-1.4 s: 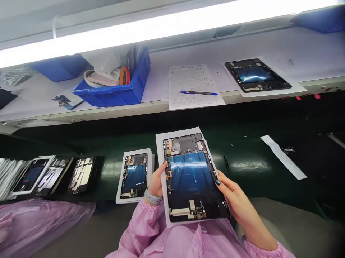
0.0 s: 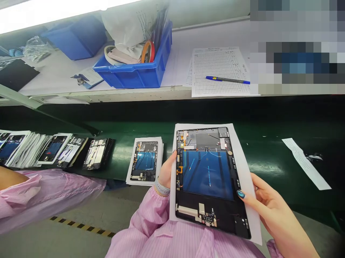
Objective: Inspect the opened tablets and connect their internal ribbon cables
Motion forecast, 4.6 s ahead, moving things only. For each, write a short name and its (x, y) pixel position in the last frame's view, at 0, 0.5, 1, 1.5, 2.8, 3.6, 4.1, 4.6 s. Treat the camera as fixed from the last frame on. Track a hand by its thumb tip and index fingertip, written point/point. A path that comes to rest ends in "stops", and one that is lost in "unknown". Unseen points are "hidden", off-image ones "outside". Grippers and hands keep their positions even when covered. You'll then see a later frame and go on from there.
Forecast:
black opened tablet with white paper sheet: (206, 177) (208, 183) (209, 182) (208, 180) (206, 179) (212, 182) stops
left hand: (178, 152)/(190, 154) (178, 153)/(194, 157) (178, 153)/(191, 157) (177, 154)/(193, 158) (182, 154)/(194, 161) (182, 174)/(189, 160) (184, 174)/(190, 162) (185, 176)/(191, 163)
right hand: (238, 189)/(234, 171) (244, 200)/(247, 171) (246, 201)/(247, 174) (244, 195)/(245, 171) (236, 186)/(230, 167) (240, 187)/(232, 168) (241, 190)/(233, 168) (242, 193)/(234, 170)

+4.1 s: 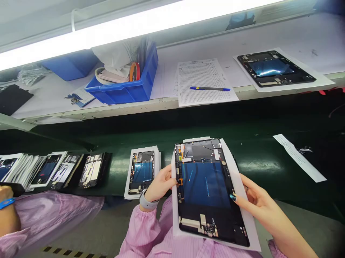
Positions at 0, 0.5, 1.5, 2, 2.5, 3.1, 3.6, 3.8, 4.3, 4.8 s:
black opened tablet with white paper sheet: (205, 186) (205, 189) (188, 191) (146, 175) (144, 175) (141, 174) stops
left hand: (178, 182)/(183, 169) (179, 183)/(184, 170) (168, 168)/(170, 164) (138, 164)/(141, 161) unknown
right hand: (231, 191)/(224, 170) (232, 194)/(225, 172) (216, 171)/(211, 157) (197, 190)/(191, 183) (227, 182)/(222, 175) (225, 180)/(225, 180) (225, 180)/(231, 188) (226, 179)/(229, 184) (219, 172)/(220, 176) (227, 175)/(225, 175)

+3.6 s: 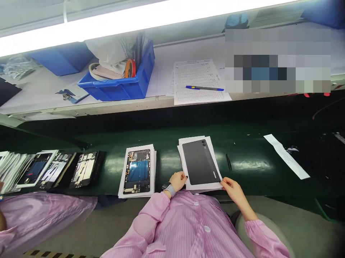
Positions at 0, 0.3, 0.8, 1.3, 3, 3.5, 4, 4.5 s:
black opened tablet with white paper sheet: (200, 162) (200, 161) (199, 162) (202, 162) (212, 182) (211, 167) (205, 178) (172, 203)
left hand: (189, 177)/(185, 179) (190, 173)/(188, 171) (191, 172)/(187, 169) (177, 157)/(192, 164) (202, 180)/(206, 179) (194, 180)/(196, 173) (185, 180)/(186, 176) (162, 167)/(172, 163)
right hand: (218, 177)/(223, 185) (219, 177)/(222, 181) (212, 170)/(213, 173) (219, 172)/(217, 172) (208, 178)/(205, 177) (221, 175)/(221, 168) (217, 188)/(217, 186) (230, 200)/(216, 188)

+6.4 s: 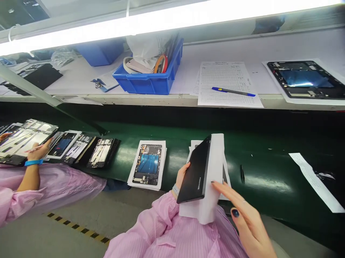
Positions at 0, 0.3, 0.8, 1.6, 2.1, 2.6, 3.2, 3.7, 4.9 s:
black opened tablet with white paper sheet: (196, 172) (206, 168) (209, 172) (211, 175) (211, 178) (213, 181) (211, 191) (208, 186) (213, 185)
left hand: (193, 163)/(199, 166) (188, 160)/(194, 160) (182, 156)/(197, 158) (186, 160)/(196, 161) (182, 156)/(197, 159) (181, 156)/(197, 162) (178, 160)/(191, 166) (174, 157)/(188, 159) (179, 156)/(191, 162)
right hand: (233, 206)/(222, 187) (222, 188)/(217, 178) (220, 204)/(204, 196) (236, 186)/(237, 195) (242, 191)/(246, 203) (247, 190)/(233, 175) (254, 226)/(248, 195) (254, 217)/(243, 191) unknown

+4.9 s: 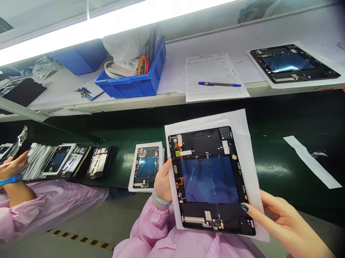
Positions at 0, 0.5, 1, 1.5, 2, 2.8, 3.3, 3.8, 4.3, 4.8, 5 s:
black opened tablet with white paper sheet: (209, 181) (208, 182) (207, 181) (200, 177) (169, 171) (147, 166) stops

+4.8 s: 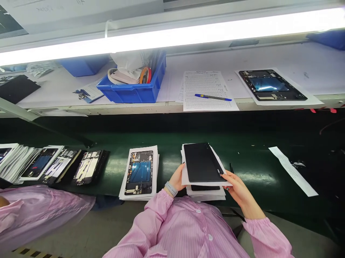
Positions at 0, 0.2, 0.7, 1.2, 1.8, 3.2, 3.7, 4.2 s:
black opened tablet with white paper sheet: (203, 163) (204, 167) (203, 177) (202, 181) (207, 173) (205, 168) (203, 171) (200, 175)
left hand: (186, 164)/(193, 167) (185, 164)/(190, 162) (184, 177)/(187, 168) (181, 166)/(193, 171) (183, 165)/(193, 165) (193, 178)/(199, 173) unknown
right hand: (220, 173)/(218, 174) (225, 182)/(219, 177) (225, 184)/(222, 185) (224, 190)/(218, 194) (230, 183)/(223, 184) unknown

